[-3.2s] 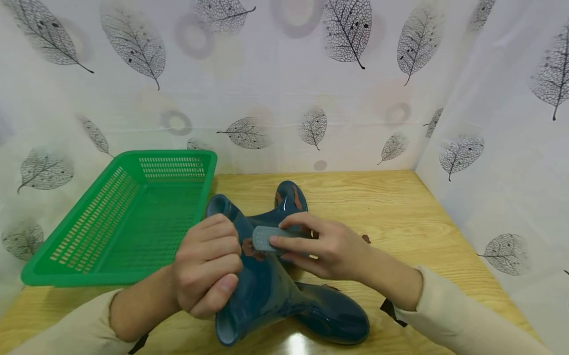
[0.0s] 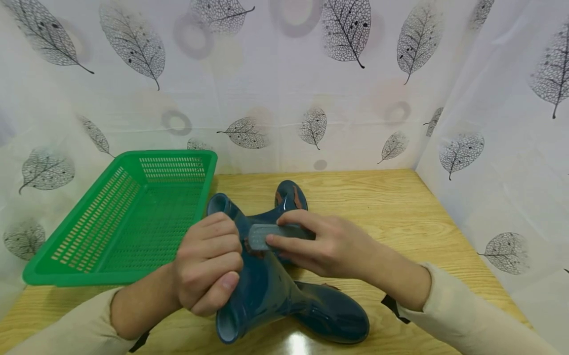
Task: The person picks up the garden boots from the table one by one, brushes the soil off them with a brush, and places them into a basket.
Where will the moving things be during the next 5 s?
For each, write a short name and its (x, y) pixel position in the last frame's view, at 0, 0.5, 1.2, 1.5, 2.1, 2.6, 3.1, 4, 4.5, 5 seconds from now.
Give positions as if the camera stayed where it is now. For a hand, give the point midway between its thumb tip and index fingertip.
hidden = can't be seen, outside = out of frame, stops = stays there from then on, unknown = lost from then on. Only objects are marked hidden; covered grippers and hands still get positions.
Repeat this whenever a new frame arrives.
small gray-blue scrub brush: (269, 237) (271, 230) (270, 236) (278, 230) (266, 237) (289, 232) (304, 238) (349, 261) (372, 256) (379, 258)
brown soil clump: (247, 246) (255, 248) (250, 246) (258, 246) (261, 243) (264, 241) (275, 243) (331, 259) (359, 255) (367, 257)
right hand: (274, 251) (276, 245) (276, 250) (283, 244) (273, 250) (295, 246) (309, 251) (349, 263) (372, 263) (380, 266)

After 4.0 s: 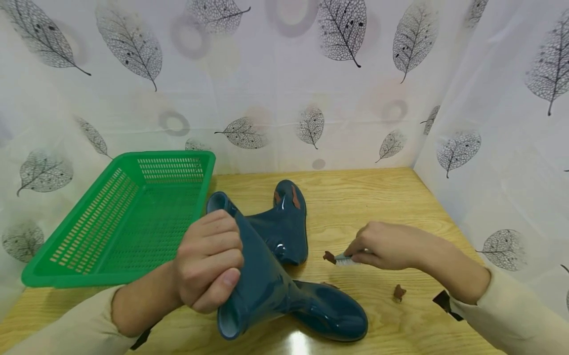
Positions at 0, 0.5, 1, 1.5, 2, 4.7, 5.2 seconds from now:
dark teal rubber boot: (276, 288) (275, 287) (274, 286) (263, 298) (251, 307) hidden (118, 202)
small gray-blue scrub brush: (347, 259) (370, 255) (377, 257) (365, 241) (362, 244) (402, 217) (399, 219)
brown soil clump: (329, 257) (357, 254) (365, 256) stops
right hand: (347, 262) (370, 261) (378, 265) (366, 252) (361, 250) (400, 219) (398, 222)

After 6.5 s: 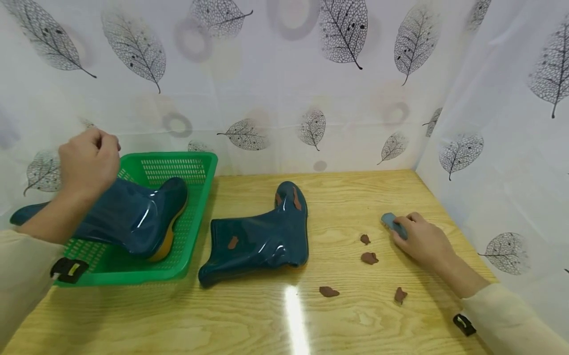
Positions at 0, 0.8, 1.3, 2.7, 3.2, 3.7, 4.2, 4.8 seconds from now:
dark teal rubber boot: (262, 240) (262, 240) (262, 240) (263, 241) (263, 239) (268, 244) (270, 245) (273, 246)
thin brown soil strip: (297, 200) (297, 200) (297, 200) (297, 200) (297, 200) (304, 205) (306, 206) (307, 210)
left hand: (109, 142) (149, 162) (198, 163) (290, 225) (293, 230) (297, 236) (293, 227) (279, 220)

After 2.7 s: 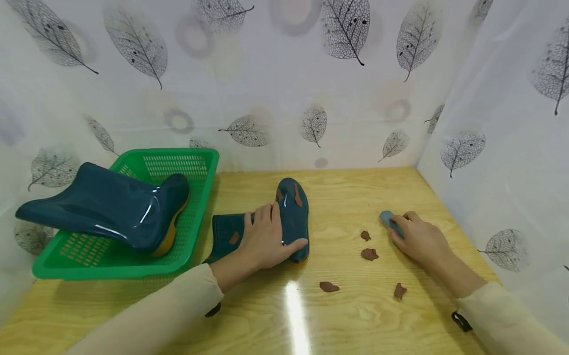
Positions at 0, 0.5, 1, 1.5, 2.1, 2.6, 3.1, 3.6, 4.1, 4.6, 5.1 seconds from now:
dark teal rubber boot: (264, 237) (264, 235) (268, 240) (271, 241) (274, 242) (274, 233) (272, 221) (277, 231) (276, 228) stops
thin brown soil strip: (298, 196) (298, 196) (305, 201) (306, 203) (307, 206) (316, 213) (317, 222) (322, 230) stops
left hand: (291, 221) (294, 226) (298, 232) (294, 223) (280, 217) (287, 214) (292, 211) (298, 218) (305, 234) (296, 233) (293, 231)

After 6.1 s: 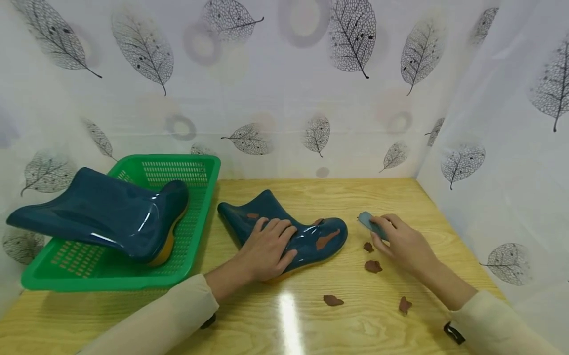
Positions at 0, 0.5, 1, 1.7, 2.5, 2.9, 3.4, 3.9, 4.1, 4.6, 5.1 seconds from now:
small gray-blue scrub brush: (372, 224) (337, 238) (333, 241) (335, 244) (339, 248) (344, 248) (327, 249) (331, 247) (333, 247) (336, 246) (338, 247)
right hand: (371, 229) (337, 242) (332, 247) (335, 248) (336, 251) (342, 252) (328, 255) (331, 253) (333, 254) (336, 253) (338, 254)

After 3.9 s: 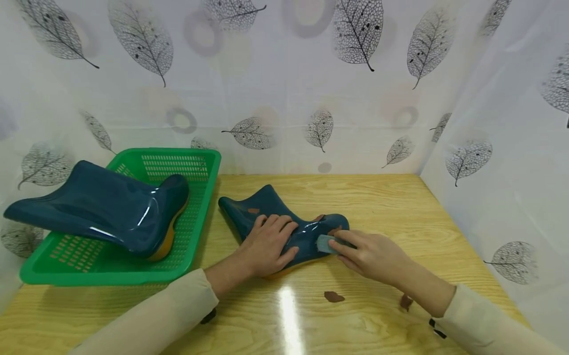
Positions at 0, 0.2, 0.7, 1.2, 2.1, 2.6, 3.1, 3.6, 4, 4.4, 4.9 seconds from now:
small gray-blue scrub brush: (333, 245) (335, 245) (338, 244) (340, 245) (342, 243) (350, 237) (363, 228) (366, 238) (359, 246) (358, 248) (345, 230)
right hand: (332, 251) (335, 251) (338, 250) (340, 252) (343, 250) (351, 243) (362, 235) (364, 243) (362, 250) (360, 248) (348, 231)

